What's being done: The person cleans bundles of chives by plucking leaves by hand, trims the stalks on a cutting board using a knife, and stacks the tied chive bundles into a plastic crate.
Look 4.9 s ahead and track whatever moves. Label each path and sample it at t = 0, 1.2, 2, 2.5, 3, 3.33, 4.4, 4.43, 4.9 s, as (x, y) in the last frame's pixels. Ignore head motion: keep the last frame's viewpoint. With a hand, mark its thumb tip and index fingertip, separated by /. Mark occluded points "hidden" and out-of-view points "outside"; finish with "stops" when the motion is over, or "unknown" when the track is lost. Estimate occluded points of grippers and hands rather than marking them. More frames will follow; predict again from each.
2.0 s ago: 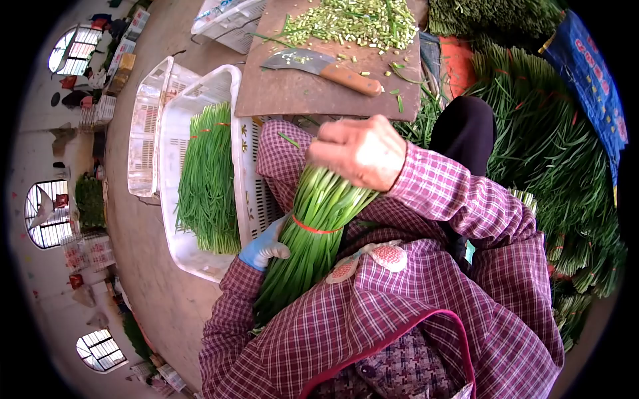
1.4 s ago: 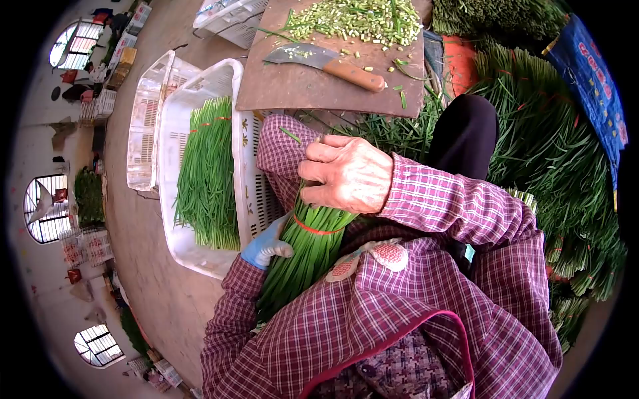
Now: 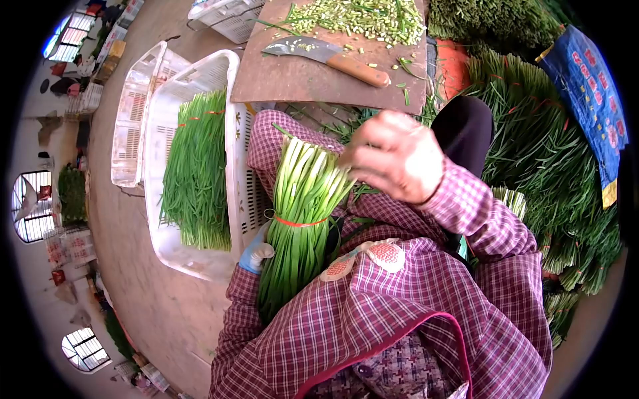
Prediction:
left hand: (274, 250)/(283, 216) (283, 251)/(286, 216) (287, 248)/(282, 213) (298, 251)/(290, 208) (296, 258)/(290, 207) (301, 265)/(296, 207) (282, 246)/(280, 220) (283, 246)/(281, 219) (289, 241)/(284, 214)
right hand: (363, 165)/(359, 154) (396, 118)/(390, 110) (428, 103)/(417, 94) (328, 205)/(320, 183) (321, 207)/(336, 193) (336, 175)/(351, 166) (385, 128)/(388, 119) (373, 144)/(382, 125) (375, 118)/(383, 120)

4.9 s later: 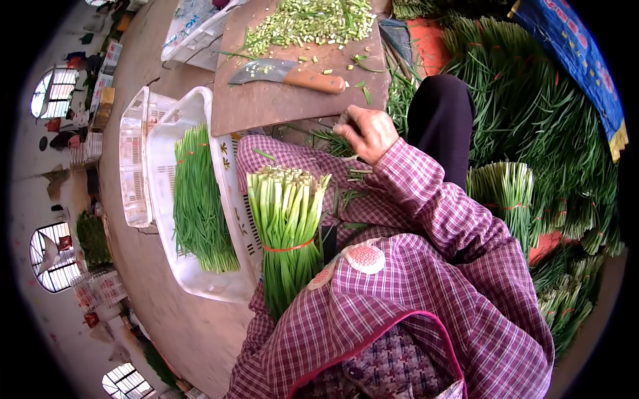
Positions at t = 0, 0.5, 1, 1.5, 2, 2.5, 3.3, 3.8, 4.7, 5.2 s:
tied chive bundle: (289, 249) (283, 245) (283, 243) (284, 242) (278, 244) (275, 244) (221, 209) (108, 160) (213, 213) (233, 206)
left hand: (287, 257)/(283, 231) (285, 253)/(281, 227) (283, 251)/(279, 225) (283, 252)/(278, 226) (282, 252)/(276, 227) (277, 251)/(271, 226) (214, 239)/(195, 188) (112, 235)/(82, 210) (226, 248)/(222, 230) (250, 251)/(245, 237)
right hand: (337, 127)/(347, 126) (297, 207)/(294, 173) (309, 210)/(296, 163) (299, 196)/(294, 170) (317, 182)/(324, 171) (322, 172)/(322, 156) (259, 208)/(262, 107) (123, 188)/(70, 141) (214, 200)/(198, 223) (216, 181)/(196, 180)

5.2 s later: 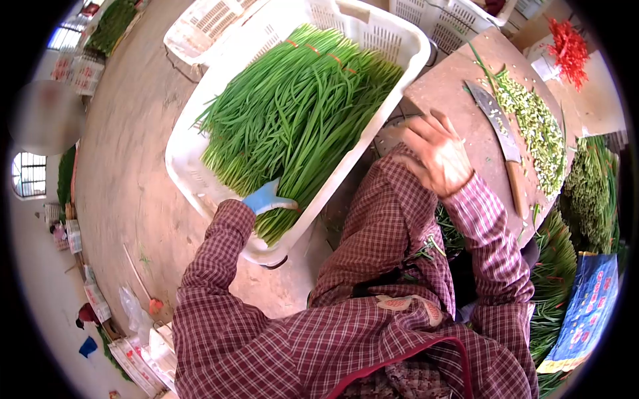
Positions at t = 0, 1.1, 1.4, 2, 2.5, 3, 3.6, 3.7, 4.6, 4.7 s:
tied chive bundle: (321, 150) hidden hidden hidden hidden hidden (365, 118) (365, 118) hidden hidden
left hand: (297, 207)/(290, 180) (420, 147)/(418, 123) (445, 170)/(446, 142) (444, 184)/(443, 152) (394, 162)/(385, 127) (301, 139)/(289, 109) (427, 231)/(426, 199) (427, 229)/(424, 198) (434, 226)/(426, 197) (449, 224)/(449, 198)
right hand: (401, 157)/(390, 132) (482, 246)/(494, 243) (502, 287)/(511, 285) (497, 321)/(501, 319) (496, 307)/(500, 304) (534, 241)/(543, 249) (532, 228)/(550, 229) stops

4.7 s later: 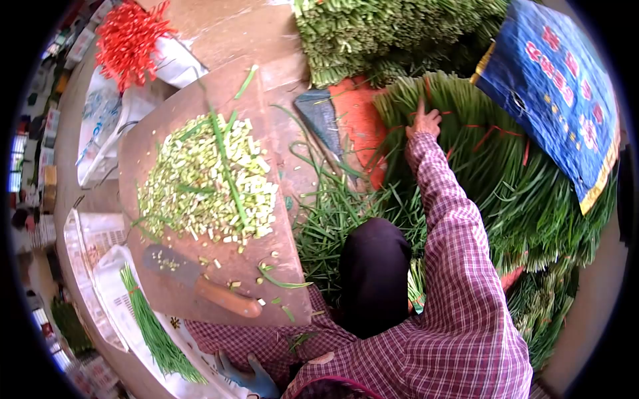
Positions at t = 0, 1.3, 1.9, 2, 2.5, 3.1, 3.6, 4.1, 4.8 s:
tied chive bundle: (424, 145) hidden (157, 334) (162, 328) (158, 336) (155, 323) (154, 322) (154, 323) (157, 328)
wooden-handled knife: (200, 281) hidden (196, 258) (204, 250) (218, 310) (232, 318) (232, 317) (223, 301) (199, 222)

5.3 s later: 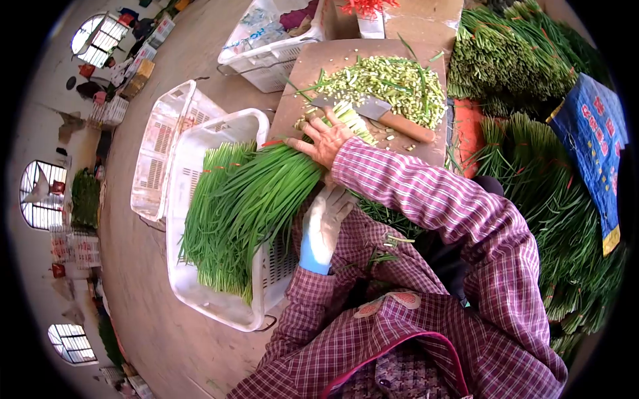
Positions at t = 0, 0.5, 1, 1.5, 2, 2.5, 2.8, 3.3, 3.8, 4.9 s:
tied chive bundle: (280, 175) (266, 185) (239, 202) (235, 210) (249, 216) (220, 205) (212, 220) (228, 235) (197, 230) (215, 191)
left hand: (314, 200)/(334, 182) (245, 210)/(265, 172) (207, 213)/(222, 163) (199, 224)/(211, 170) (210, 222)/(220, 168) (192, 231)/(200, 183) (180, 252)/(184, 198) (194, 250)/(198, 190) (183, 260)/(188, 209) (208, 241)/(216, 200)
right hand: (323, 170)/(288, 136) (296, 198)/(259, 182) (354, 248)/(331, 241) (370, 234)/(365, 222) (362, 233)/(357, 221) (390, 240)/(392, 228) (395, 234)/(393, 225) (339, 265)/(336, 253) (412, 221)/(425, 215) (371, 239)/(372, 213)

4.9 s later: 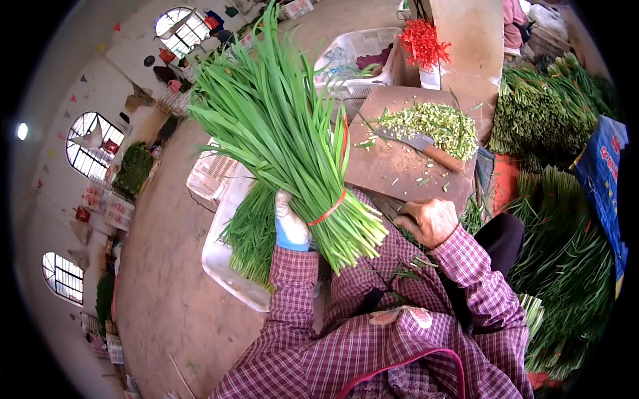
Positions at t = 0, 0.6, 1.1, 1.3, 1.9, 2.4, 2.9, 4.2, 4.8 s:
tied chive bundle: (295, 160) (330, 172) (333, 170) (329, 172) (329, 163) (326, 167) (328, 140) (355, 181) (355, 182)
single chive leaf: hidden hidden (387, 180) (449, 192) hidden hidden hidden hidden hidden
left hand: (278, 190)/(291, 170) (300, 205)/(316, 187) (312, 193)/(331, 176) (319, 192)/(332, 175) (336, 190)/(348, 179) (322, 191)/(330, 178) (318, 189)/(311, 175) (314, 222)/(307, 207) (317, 224)/(309, 208)
right hand: (400, 229)/(404, 210) (368, 154)/(370, 145) (403, 153)/(401, 153) (463, 143)/(447, 145) (353, 193)/(365, 182) (392, 211)/(380, 196) (356, 150)/(377, 121) (426, 117)/(431, 110) (413, 139)/(416, 129)

